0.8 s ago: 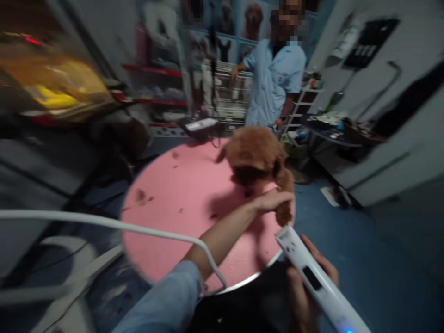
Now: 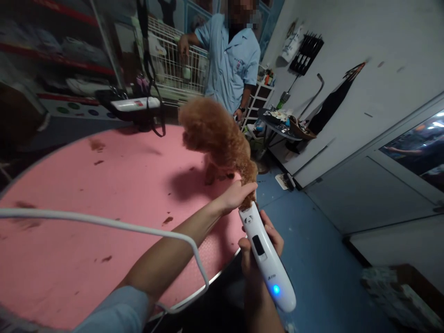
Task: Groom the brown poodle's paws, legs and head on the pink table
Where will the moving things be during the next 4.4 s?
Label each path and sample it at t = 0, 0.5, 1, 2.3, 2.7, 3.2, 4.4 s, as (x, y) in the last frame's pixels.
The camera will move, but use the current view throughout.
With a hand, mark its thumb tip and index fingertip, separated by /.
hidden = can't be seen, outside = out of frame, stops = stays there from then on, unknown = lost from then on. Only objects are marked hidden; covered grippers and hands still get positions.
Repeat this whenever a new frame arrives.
white electric pet clipper: (267, 257) (283, 271) (256, 231) (274, 265) (295, 275) (287, 269) (289, 265)
brown poodle: (221, 143) (216, 151) (224, 159) hidden (237, 170) (226, 163) (235, 163)
left hand: (257, 187)/(253, 196) (255, 185)/(250, 194) (246, 187)/(243, 194) unknown
right hand: (244, 244)/(265, 232) (260, 246)/(277, 240) (235, 232)/(239, 218) (277, 260)/(266, 252) (284, 270)/(287, 255) (276, 261)/(279, 251) (283, 251)/(280, 246)

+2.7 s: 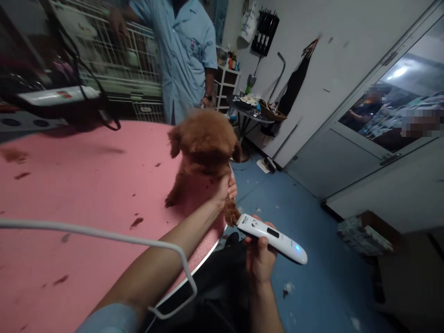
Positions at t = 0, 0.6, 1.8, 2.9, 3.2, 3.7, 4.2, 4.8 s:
white electric pet clipper: (273, 239) (265, 235) (268, 232) (247, 242) (237, 241) (237, 258) (235, 264) (226, 257)
brown poodle: (204, 155) (189, 149) (199, 147) (189, 142) (182, 139) (177, 152) (168, 146) (168, 147)
left hand: (233, 166)/(227, 181) (226, 158)/(222, 180) (229, 163)/(219, 178) (218, 156)/(212, 175) (216, 154)/(211, 172) (217, 159)/(213, 181) (210, 155)/(207, 176) (211, 156)/(207, 175)
right hand: (262, 237)/(266, 225) (253, 231)/(258, 223) (260, 222)/(259, 218) (227, 231)/(240, 219) (221, 236)/(236, 222) (218, 242)/(232, 231) (220, 243)/(234, 235) (212, 245)/(229, 234)

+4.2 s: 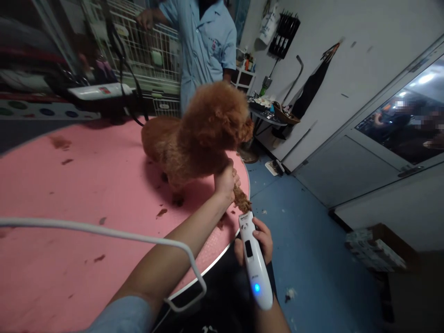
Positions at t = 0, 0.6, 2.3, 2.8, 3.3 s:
white electric pet clipper: (255, 261) (246, 253) (243, 253) (246, 251) (244, 248)
brown poodle: (196, 143) (196, 144) hidden (176, 151) hidden
right hand: (238, 239)/(253, 234) (232, 241)/(249, 231) (236, 237)/(241, 238) (239, 235)/(244, 235) (241, 234)/(244, 235)

